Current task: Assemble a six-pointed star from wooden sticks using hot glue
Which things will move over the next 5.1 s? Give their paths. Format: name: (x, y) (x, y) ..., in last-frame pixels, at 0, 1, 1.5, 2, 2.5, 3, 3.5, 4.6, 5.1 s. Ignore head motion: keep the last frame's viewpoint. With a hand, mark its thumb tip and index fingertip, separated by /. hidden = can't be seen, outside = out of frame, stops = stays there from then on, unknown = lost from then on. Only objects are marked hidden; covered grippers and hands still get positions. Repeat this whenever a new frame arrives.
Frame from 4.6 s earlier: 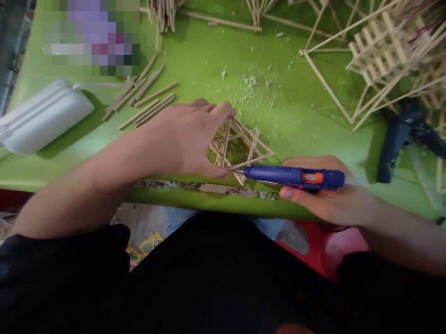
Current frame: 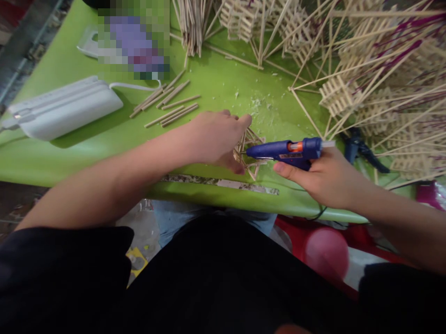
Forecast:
blue hot glue gun: (288, 151) (332, 119) (306, 137) (310, 117) (313, 100) (295, 112) stops
left hand: (240, 171)/(245, 129) (241, 169)/(244, 126) (239, 171)/(242, 126) (228, 140)/(227, 117) (209, 100)/(207, 109) (223, 136)/(210, 135) (226, 138)/(211, 137) (217, 102)/(201, 102) (213, 108)/(200, 105)
right hand: (265, 165)/(270, 169) (298, 135)/(306, 136) (271, 154)/(281, 152) unknown

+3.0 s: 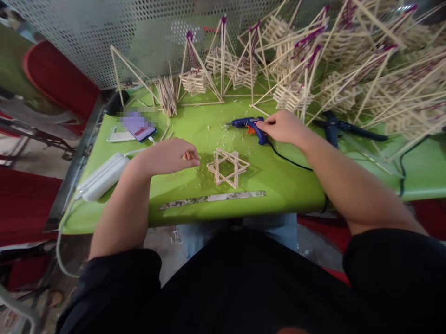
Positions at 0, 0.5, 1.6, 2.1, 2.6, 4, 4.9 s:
left hand: (201, 163)/(195, 164) (203, 163)/(197, 165) (185, 144)/(179, 146) (185, 148)/(181, 147) (187, 150)/(182, 150) (189, 155)/(184, 154) (197, 162)/(191, 157)
right hand: (255, 125)/(263, 135) (260, 135)/(275, 141) (259, 146)/(266, 135) (265, 143)/(267, 137) unknown

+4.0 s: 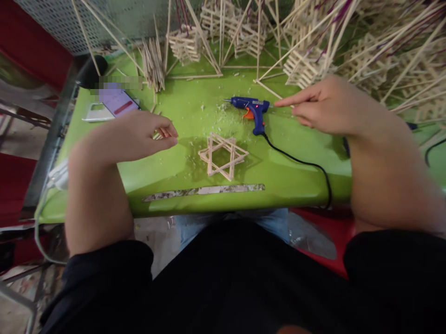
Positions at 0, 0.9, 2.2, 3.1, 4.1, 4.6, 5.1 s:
six-pointed wooden stick star: (222, 156) (222, 156) (224, 129) (225, 113) (243, 149) stops
left hand: (176, 140)/(172, 139) (186, 148)/(181, 143) (200, 139)/(201, 142) (198, 113)/(192, 116) (235, 153)/(226, 152) stops
right hand: (293, 117)/(273, 116) (262, 139)/(261, 142) (238, 137)/(247, 136) (256, 108)/(263, 117) (243, 169)/(245, 178) (249, 168)/(250, 177) (244, 165)/(245, 175)

